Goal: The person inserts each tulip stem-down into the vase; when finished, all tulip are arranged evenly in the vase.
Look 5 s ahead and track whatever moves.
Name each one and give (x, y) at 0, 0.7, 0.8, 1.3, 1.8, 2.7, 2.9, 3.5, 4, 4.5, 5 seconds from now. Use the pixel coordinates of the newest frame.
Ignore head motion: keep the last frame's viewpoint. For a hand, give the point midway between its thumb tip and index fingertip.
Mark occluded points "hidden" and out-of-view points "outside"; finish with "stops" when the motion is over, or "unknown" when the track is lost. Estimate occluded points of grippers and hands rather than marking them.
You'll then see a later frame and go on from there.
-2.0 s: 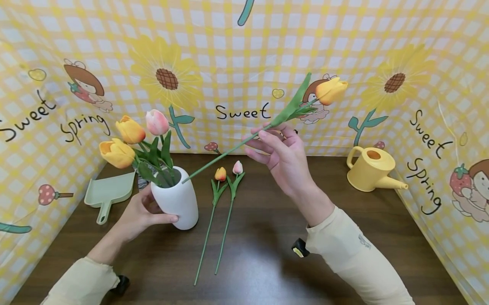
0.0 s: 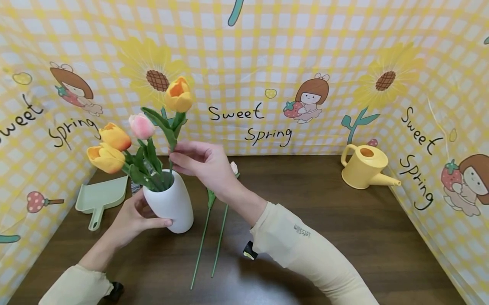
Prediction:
yellow tulip: (173, 141) (166, 165) (168, 169) stops
pink tulip: (226, 208) (226, 208) (226, 208) (226, 208) (226, 208) (226, 208) (226, 208) (226, 207) (230, 207) (243, 188) (260, 193)
right hand: (166, 155) (169, 160) (171, 160) (194, 160) (212, 176) (218, 208) (217, 209) (217, 210) (219, 207) (233, 189) (247, 199)

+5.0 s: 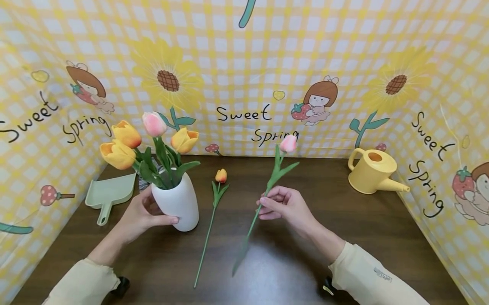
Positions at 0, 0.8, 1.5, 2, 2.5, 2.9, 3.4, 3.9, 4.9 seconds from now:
pink tulip: (266, 194) (281, 150) (254, 138) (228, 139) (200, 146) (192, 156) (188, 163) stops
right hand: (253, 200) (259, 156) (233, 144) (212, 146) (187, 155) (181, 163) (189, 171) (204, 193) (205, 213)

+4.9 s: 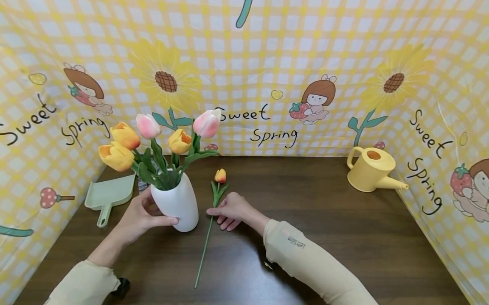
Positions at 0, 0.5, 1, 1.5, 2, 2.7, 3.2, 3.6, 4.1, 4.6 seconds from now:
orange-red tulip: (213, 211) (213, 211) (214, 210) (221, 208) (239, 193) (272, 177) (278, 162) (266, 145) (218, 160) (194, 170)
right hand: (205, 213) (204, 214) (205, 214) (212, 206) (230, 191) (263, 176) (267, 164) (257, 148) (212, 158) (188, 166)

